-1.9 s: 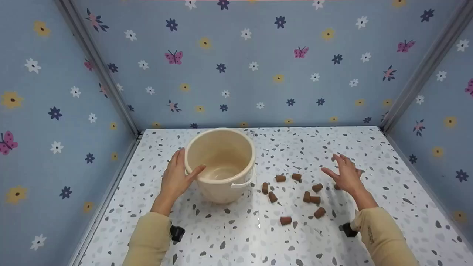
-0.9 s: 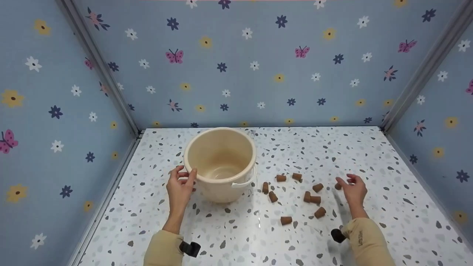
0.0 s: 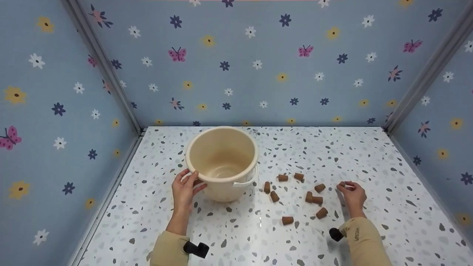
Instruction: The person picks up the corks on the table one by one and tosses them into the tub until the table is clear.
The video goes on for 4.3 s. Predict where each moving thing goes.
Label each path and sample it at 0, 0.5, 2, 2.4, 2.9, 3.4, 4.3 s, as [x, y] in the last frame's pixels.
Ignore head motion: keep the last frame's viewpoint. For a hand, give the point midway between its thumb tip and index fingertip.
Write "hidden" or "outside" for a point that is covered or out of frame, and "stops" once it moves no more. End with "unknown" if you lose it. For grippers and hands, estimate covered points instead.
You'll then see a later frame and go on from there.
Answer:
brown cork: [341, 187] [341, 187] [315, 165] [301, 159] [277, 155] [253, 156] hidden
right hand: [336, 181] [336, 181] [308, 161] [295, 155] [271, 153] [247, 153] [240, 154]

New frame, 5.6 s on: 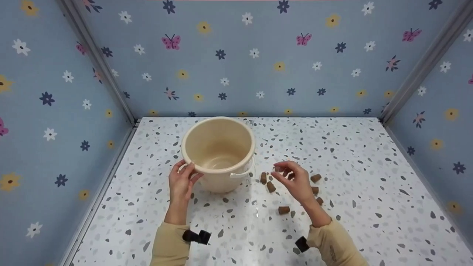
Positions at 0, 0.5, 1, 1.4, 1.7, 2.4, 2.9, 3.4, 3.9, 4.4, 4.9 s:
brown cork: [319, 201] [319, 201] [319, 201] [319, 201] [319, 201] [318, 201] [316, 196] [311, 183] [304, 165] [295, 149] [280, 136]
right hand: [269, 166] [286, 173] [303, 180] [310, 190] [311, 195] [312, 200] [310, 194] [303, 182] [297, 163] [289, 148] [273, 135]

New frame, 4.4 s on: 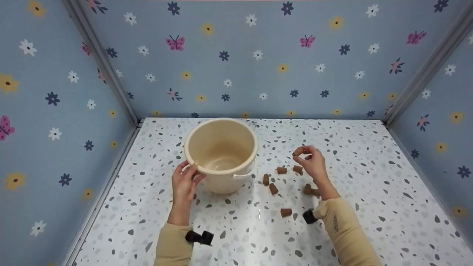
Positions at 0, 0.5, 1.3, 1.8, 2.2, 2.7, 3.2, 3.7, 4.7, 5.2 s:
brown cork: [298, 151] [283, 138] [255, 128] [238, 131] [227, 146] hidden hidden hidden hidden hidden
right hand: [292, 150] [276, 137] [247, 128] [230, 131] [222, 132] [226, 133] [241, 130] [261, 130] [291, 149] [306, 160]

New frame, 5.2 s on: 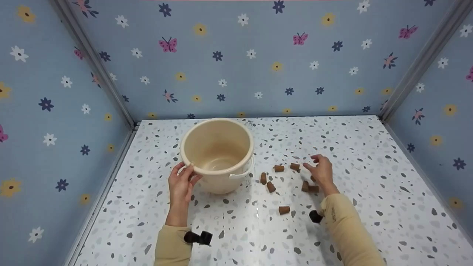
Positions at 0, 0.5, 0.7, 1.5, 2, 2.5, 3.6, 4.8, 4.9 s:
brown cork: [313, 178] [313, 178] [313, 178] [315, 178] [314, 176] [310, 166] [288, 136] [234, 134] [233, 134]
right hand: [302, 157] [310, 166] [311, 169] [309, 174] [308, 172] [304, 163] [281, 136] [229, 132] [227, 133]

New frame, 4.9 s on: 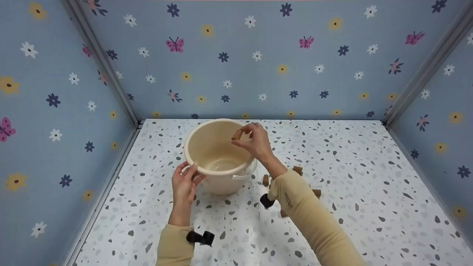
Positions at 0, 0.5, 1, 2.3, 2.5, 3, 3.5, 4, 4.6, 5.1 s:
brown cork: [237, 135] [231, 147] [225, 160] stops
right hand: [231, 134] [223, 136] [232, 136] [261, 166] [263, 172] [273, 191] [278, 203] [280, 209] [279, 210] [278, 204]

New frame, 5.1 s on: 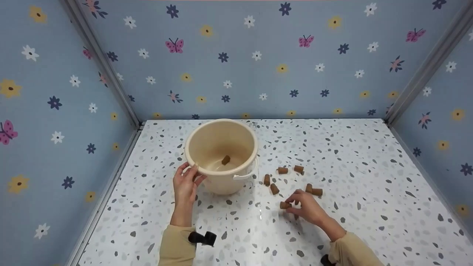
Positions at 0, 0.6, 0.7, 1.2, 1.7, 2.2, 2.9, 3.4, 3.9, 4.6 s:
brown cork: [285, 205] [282, 190] [281, 187] [271, 170] [258, 147] [240, 141] hidden hidden hidden hidden
right hand: [279, 203] [276, 188] [275, 185] [266, 169] [253, 147] [235, 141] [224, 134] [237, 129] [257, 126] [285, 141]

